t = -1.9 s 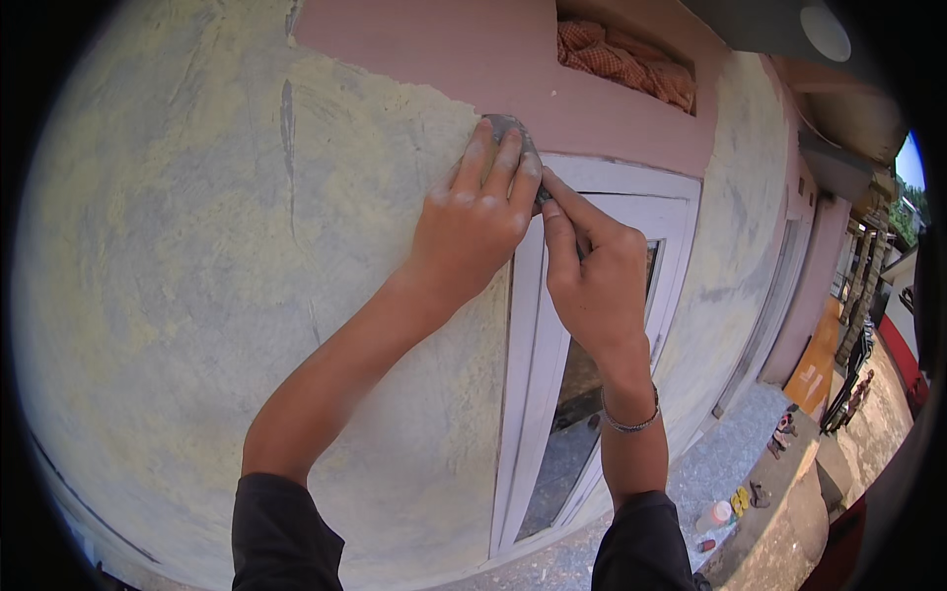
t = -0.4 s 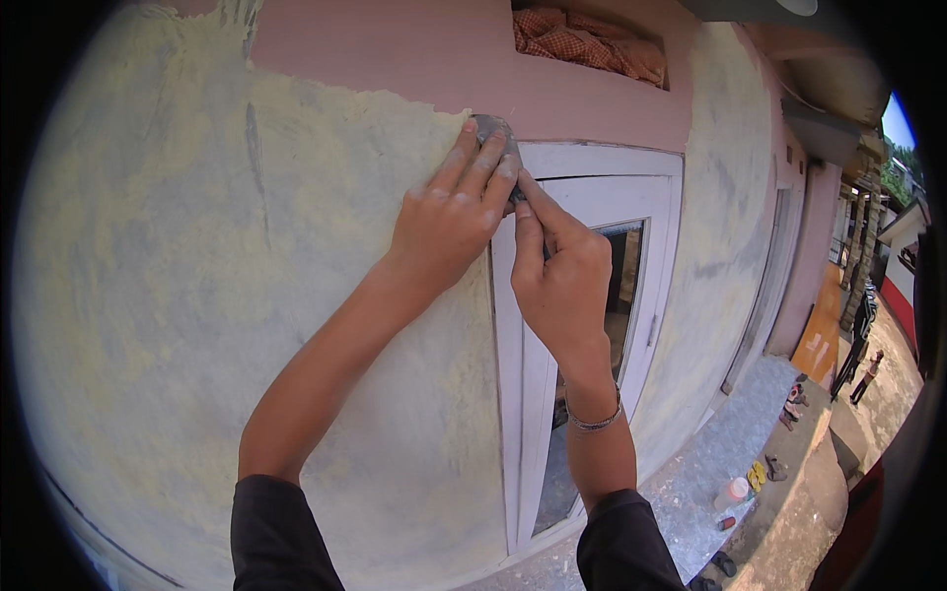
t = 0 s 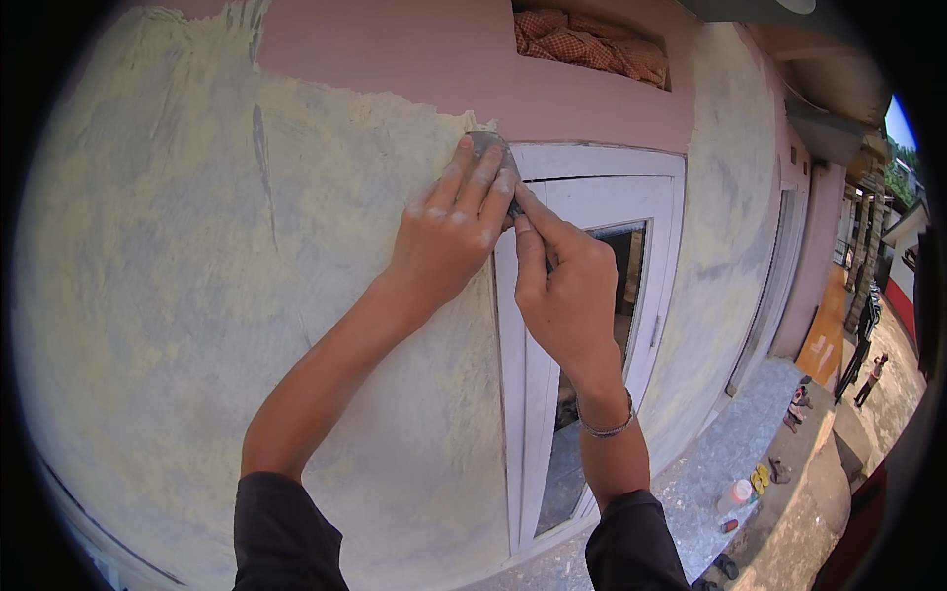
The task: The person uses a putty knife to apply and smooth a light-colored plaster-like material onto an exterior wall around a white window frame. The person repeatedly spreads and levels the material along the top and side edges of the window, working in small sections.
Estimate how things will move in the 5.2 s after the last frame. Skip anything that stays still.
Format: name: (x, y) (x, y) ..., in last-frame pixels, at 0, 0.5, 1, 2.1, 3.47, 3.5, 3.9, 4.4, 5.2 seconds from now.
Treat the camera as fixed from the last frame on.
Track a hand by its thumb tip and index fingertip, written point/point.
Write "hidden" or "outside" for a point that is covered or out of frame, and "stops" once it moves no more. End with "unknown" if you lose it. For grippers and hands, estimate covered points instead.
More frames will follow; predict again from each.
metal putty knife: (512, 180) (515, 168) (511, 160) (493, 155) (517, 149) (517, 145) (517, 154) (496, 155) (340, 110)
left hand: (484, 197)/(499, 163) (485, 193)/(500, 160) (485, 191)/(494, 154) (481, 191)/(481, 149) (517, 199)/(502, 131) (517, 198)/(502, 130) (513, 196)/(501, 127) (484, 205)/(480, 149) (339, 138)/(324, 95)
right hand: (526, 216)/(518, 179) (525, 218)/(517, 179) (536, 208)/(526, 163) (516, 207)/(502, 143) (530, 190)/(513, 136) (530, 189)/(514, 136) (524, 190)/(513, 135) (508, 203)/(495, 146) (386, 144)/(336, 106)

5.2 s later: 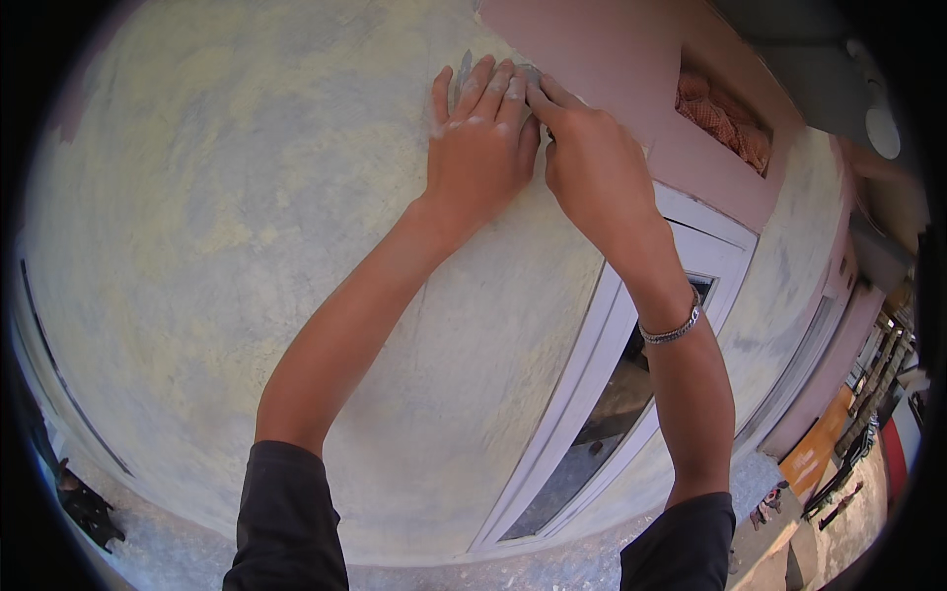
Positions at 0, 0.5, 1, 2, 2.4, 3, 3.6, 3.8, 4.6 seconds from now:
metal putty knife: (534, 92) (521, 74) (505, 54) (496, 36) (494, 29) (513, 4) outside outside outside
left hand: (521, 114)/(523, 73) (512, 91)/(504, 61) (491, 72)/(494, 40) (469, 50)/(485, 17) (468, 30)/(486, 2) (481, 10)/outside outside outside outside
right hand: (566, 138)/(533, 87) (551, 121)/(520, 72) (542, 102)/(511, 57) (519, 80)/(498, 42) (517, 54)/(496, 25) (528, 31)/(510, 2) outside (529, 9)/outside outside

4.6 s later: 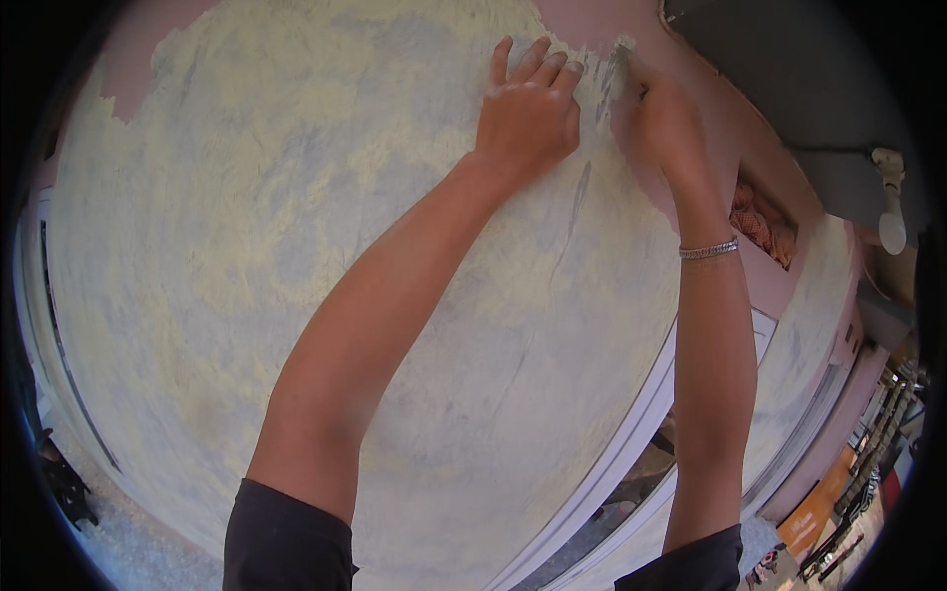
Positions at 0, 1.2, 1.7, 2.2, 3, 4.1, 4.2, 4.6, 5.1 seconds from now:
metal putty knife: (626, 74) (696, 288) (708, 277) (704, 262) (698, 268) (695, 264) (686, 255) (686, 253) (684, 245)
left hand: (561, 92)/(573, 66) (674, 327)/(695, 292) (687, 326)/(700, 286) (695, 321)/(699, 279) (691, 321)/(694, 280) (689, 311)/(690, 273) (689, 305)/(685, 268) (685, 300)/(683, 264) (682, 293)/(681, 255)
right hand: (634, 93)/(625, 62) (688, 316)/(690, 291) (707, 295)/(703, 269) (707, 286)/(701, 262) (703, 288)/(695, 261) (699, 280)/(690, 252) (696, 276)/(686, 248) (692, 275)/(684, 243) (691, 266)/(682, 235)

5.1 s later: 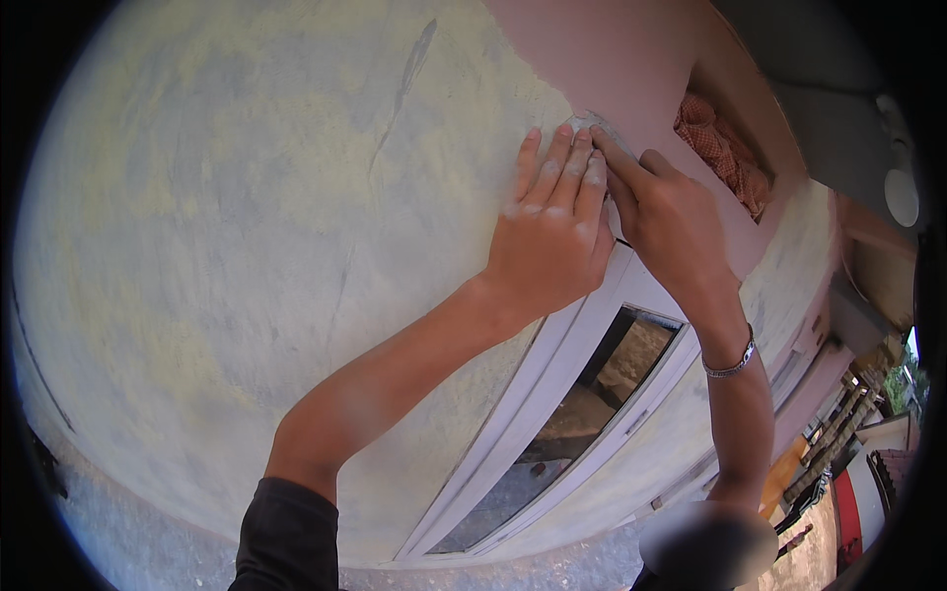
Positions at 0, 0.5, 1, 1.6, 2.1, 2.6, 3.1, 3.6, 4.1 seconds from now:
metal putty knife: (602, 145) (587, 123) (572, 92) (541, 74) (545, 88) (529, 55) (528, 46) (517, 33) (499, 11)
left hand: (596, 210)/(596, 157) (585, 191)/(580, 133) (562, 153)/(553, 94) (527, 126)/(527, 67) (534, 133)/(533, 86) (522, 114)/(519, 62) (510, 87)/(511, 43) (498, 81)/(500, 38) (485, 48)/(493, 3)
right hand: (614, 176)/(601, 134) (600, 156)/(586, 113) (579, 123)/(560, 75) (551, 96)/(536, 56) (557, 115)/(539, 72) (543, 89)/(531, 54) (531, 62)/(518, 33) (523, 59)/(512, 34) (509, 28)/(503, 12)

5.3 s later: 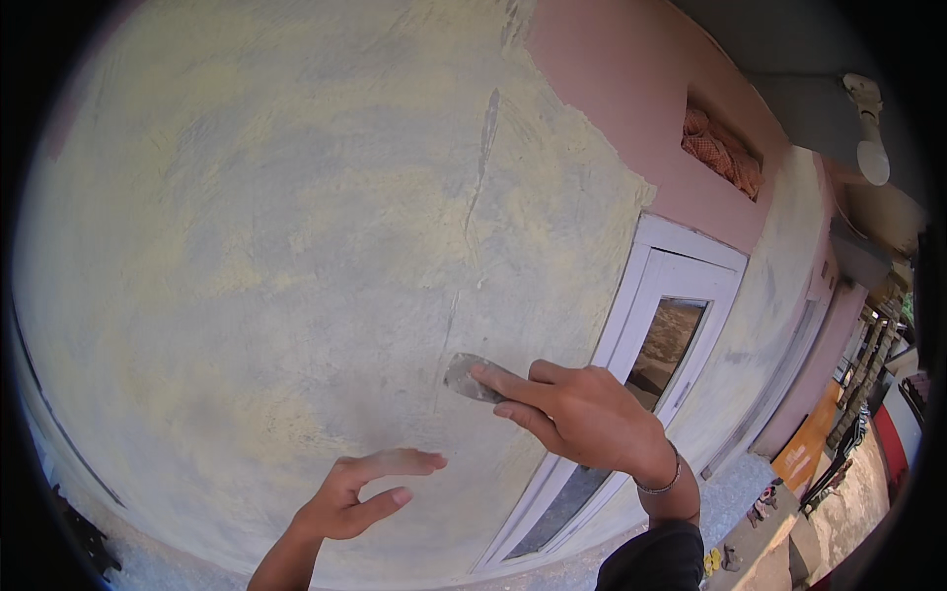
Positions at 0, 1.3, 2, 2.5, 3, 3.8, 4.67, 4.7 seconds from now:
metal putty knife: (488, 383) (598, 363) (660, 206) (659, 196) (638, 185) (647, 190) (649, 203) (647, 203)
left hand: (397, 490)/(416, 467) (583, 348)/(579, 389) (729, 240)/(692, 238) (733, 218)/(698, 228) (716, 206)/(681, 220) (720, 216)/(686, 226) (714, 224)/(689, 225) (715, 227)/(693, 223)
right hand: (513, 418)/(488, 375) (603, 408)/(616, 366) (703, 252)/(707, 247) (717, 241)/(718, 235) (700, 231)/(703, 226) (706, 241)/(706, 231) (695, 248)/(694, 233) (693, 250)/(692, 232)

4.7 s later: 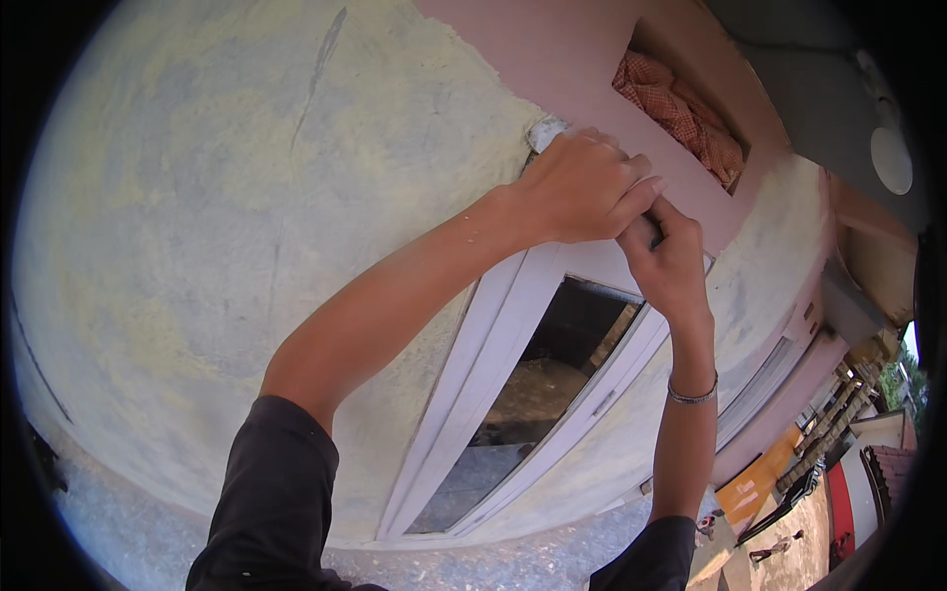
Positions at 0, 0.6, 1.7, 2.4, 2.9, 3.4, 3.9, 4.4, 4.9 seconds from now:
metal putty knife: (562, 149) (598, 260) (571, 148) (576, 155) (555, 130) (575, 145) (561, 140) (552, 127) (556, 135)
left hand: (650, 190)/(625, 185) (233, 583)/outside (360, 166)/(379, 127) (344, 153)/(355, 111) (337, 146)/(348, 108) (345, 149)/(354, 113) (350, 153)/(360, 114) (366, 158)/(375, 120) (370, 157)/(382, 120)
right hand: (619, 218)/(626, 198) (599, 313)/(607, 247) (574, 163)/(569, 128) (571, 159)/(565, 124) (565, 154)/(560, 116) (579, 158)/(573, 123) (560, 153)/(554, 117) stops

